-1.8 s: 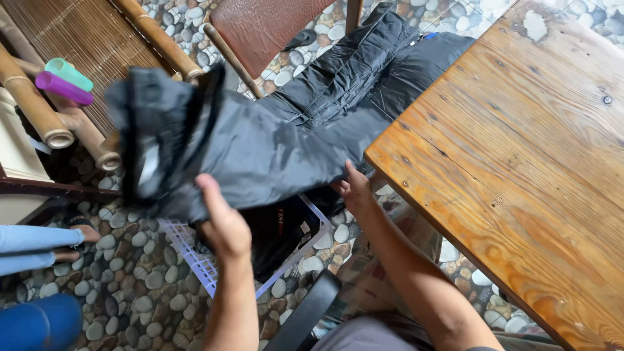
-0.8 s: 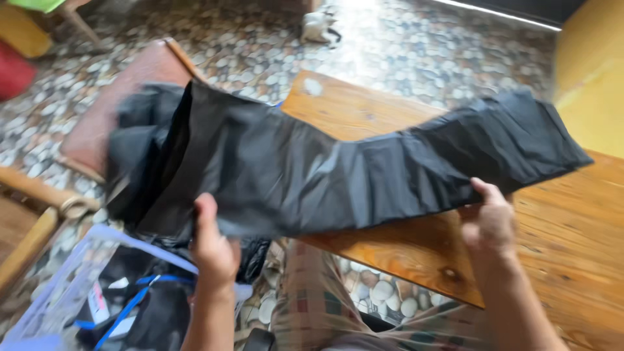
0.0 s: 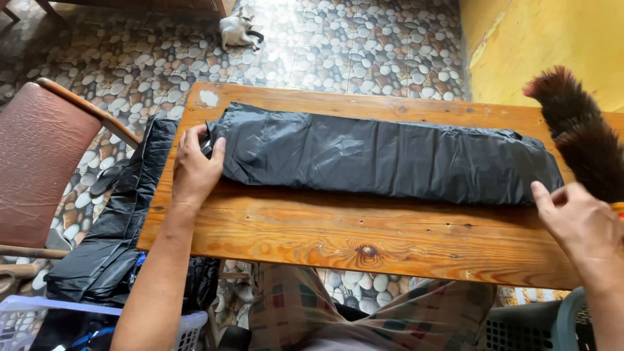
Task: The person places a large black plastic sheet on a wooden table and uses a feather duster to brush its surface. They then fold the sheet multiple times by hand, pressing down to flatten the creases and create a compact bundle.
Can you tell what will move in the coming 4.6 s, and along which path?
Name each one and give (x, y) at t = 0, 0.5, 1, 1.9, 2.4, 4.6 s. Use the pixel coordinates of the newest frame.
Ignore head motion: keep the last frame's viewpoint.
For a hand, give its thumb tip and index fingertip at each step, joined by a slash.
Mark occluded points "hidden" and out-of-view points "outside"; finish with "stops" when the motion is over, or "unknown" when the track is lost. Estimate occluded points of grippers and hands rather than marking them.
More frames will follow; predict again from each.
folded black plastic sheet: (380, 156) (391, 153) (394, 153) (394, 153) (394, 153) (391, 190)
feather duster with orange handle: (588, 151) (588, 151) (593, 167) (420, 176) (598, 164) (589, 188)
left hand: (223, 141)/(208, 130) (256, 143)/(246, 118) (253, 139)/(242, 124) (262, 147)/(243, 122) (284, 132)/(273, 104) (319, 245)/(305, 207)
right hand: (532, 186)/(552, 210) (558, 174)/(577, 160) (585, 197)/(557, 218) (468, 229)/(456, 206) (595, 195)/(599, 205) (590, 283)/(578, 302)

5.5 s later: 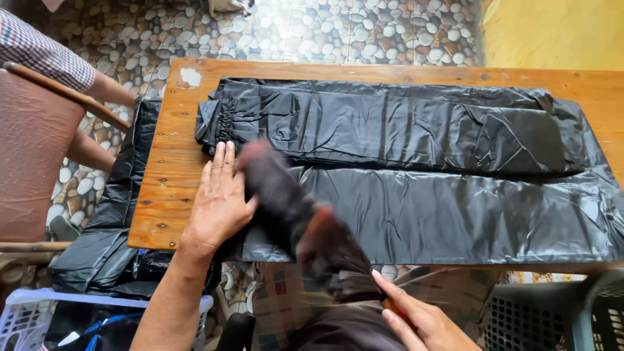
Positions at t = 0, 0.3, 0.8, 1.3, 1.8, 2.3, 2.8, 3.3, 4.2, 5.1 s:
folded black plastic sheet: (400, 173) (400, 173) (400, 173) (400, 173) (410, 171) (403, 173) (397, 172) (390, 172) (396, 169) (418, 150)
feather duster with orange handle: (327, 244) (556, 200) (450, 193) (449, 193) (504, 213) (563, 226) (571, 223) (563, 224) (558, 224) (561, 199)
left hand: (264, 193)/(244, 156) (264, 192)/(245, 154) (256, 182)/(240, 150) (265, 128)/(255, 105) (314, 109)/(311, 87) (313, 95)/(308, 88) (316, 104)/(314, 98) (351, 120)/(343, 107) (440, 86)/(440, 83) (371, 245)/(364, 195)
right hand: (391, 311)/(381, 265) (529, 271)/(530, 253) (447, 277)/(452, 240) (458, 275)/(463, 248) (506, 292)/(505, 284) (539, 302)/(538, 294) (544, 297)/(544, 295) (533, 296)/(533, 294) (533, 299)/(531, 295) (510, 282)/(515, 265)

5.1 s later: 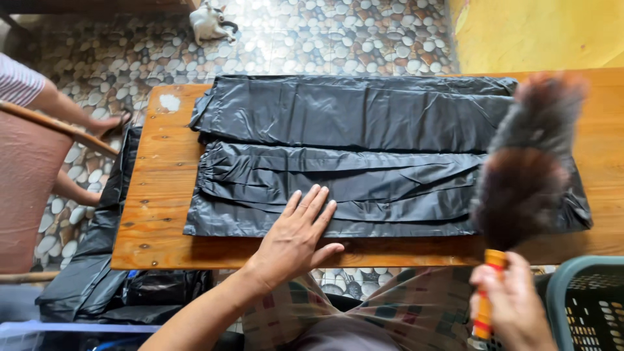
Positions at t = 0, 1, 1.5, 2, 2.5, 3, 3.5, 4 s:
folded black plastic sheet: (382, 154) (374, 155) (374, 155) (374, 155) (373, 157) (365, 154) (360, 164) (360, 162)
feather duster with orange handle: (522, 190) (316, 199) (540, 201) (489, 212) (469, 216) (566, 216) (586, 197) (480, 192)
left hand: (345, 249)/(336, 201) (280, 246)/(268, 223) (277, 218)/(276, 196) (332, 106)/(329, 86) (348, 99)/(346, 87) (347, 102)/(343, 107) (332, 192)/(337, 195) (277, 192)/(284, 176)
right hand: (484, 275)/(489, 258) (342, 293)/(338, 249) (491, 267)/(508, 240) (472, 304)/(483, 263) (471, 314)/(486, 277) (534, 313)/(556, 283) (551, 305)/(575, 267) (462, 279)/(472, 241)

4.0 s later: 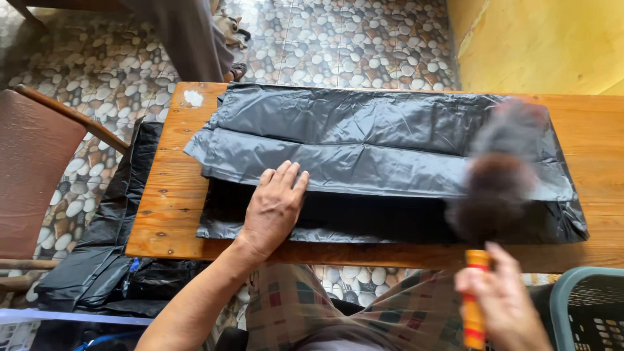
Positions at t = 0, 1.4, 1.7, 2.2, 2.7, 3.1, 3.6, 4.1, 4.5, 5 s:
feather duster with orange handle: (492, 200) (507, 173) (504, 184) (374, 180) (532, 192) (356, 221) (548, 203) (576, 196) (468, 193) (371, 187)
left hand: (299, 188)/(307, 173) (299, 136)/(283, 109) (263, 135)/(245, 113) (246, 131)/(235, 116) (255, 136)/(241, 113) (284, 160)/(286, 135) (323, 208)/(322, 210) (318, 97)/(315, 80) (269, 140)/(258, 118) (244, 123)/(239, 107)
right hand: (474, 283)/(482, 247) (501, 261)/(518, 225) (463, 248)/(479, 222) (362, 255)/(365, 215) (495, 249)/(508, 230) (419, 303)/(411, 261) (536, 275)/(548, 259) (534, 273)/(536, 256) (436, 273)/(449, 241) (363, 267)/(365, 228)

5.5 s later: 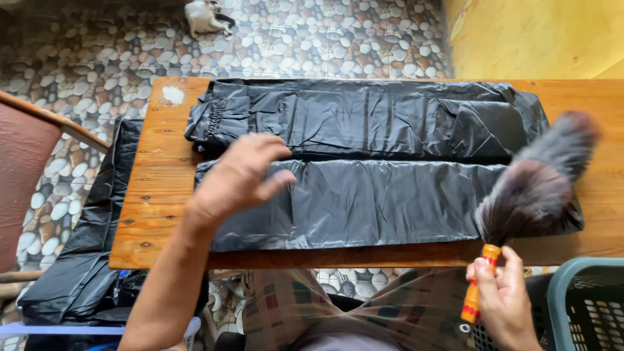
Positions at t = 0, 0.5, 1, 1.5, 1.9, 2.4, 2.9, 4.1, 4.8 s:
folded black plastic sheet: (378, 162) (383, 164) (373, 117) (382, 121) (382, 121) (382, 121) (382, 121) (382, 153) (383, 100)
feather duster with orange handle: (527, 200) (478, 188) (583, 168) (507, 163) (281, 199) (574, 144) outside outside outside
left hand: (293, 181)/(286, 153) (325, 226)/(327, 231) (300, 82)/(295, 57) (245, 116)/(215, 95) (220, 122)/(209, 101) (223, 118)/(208, 102) (219, 123)/(200, 104) (212, 123)/(213, 117) (178, 118)/(170, 102)
right hand: (476, 266)/(488, 247) (468, 275)/(474, 238) (513, 278)/(524, 252) (474, 239)/(486, 213) (339, 266)/(329, 227) (576, 202)/(590, 181) (619, 182)/outside (530, 149)/(532, 144) (570, 124)/(587, 104)

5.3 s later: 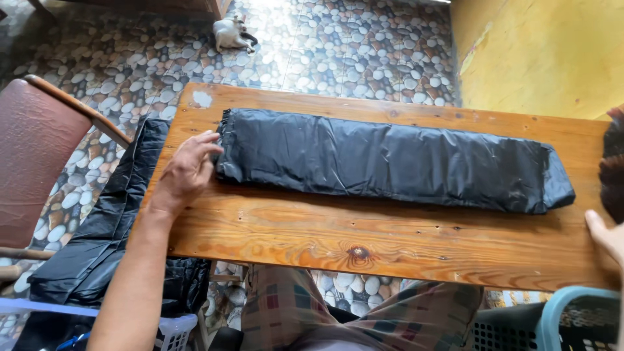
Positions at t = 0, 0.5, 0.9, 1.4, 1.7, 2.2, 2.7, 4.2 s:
feather duster with orange handle: (614, 175) (528, 179) (213, 192) (330, 175) (459, 185) (467, 180) (430, 178) (599, 143)
left hand: (215, 160)/(224, 152) (241, 164)/(233, 142) (217, 154)/(209, 132) (236, 162)/(227, 137) (243, 165)/(236, 146) (235, 158)/(229, 141) (240, 161)/(232, 134) (264, 150)/(256, 131)

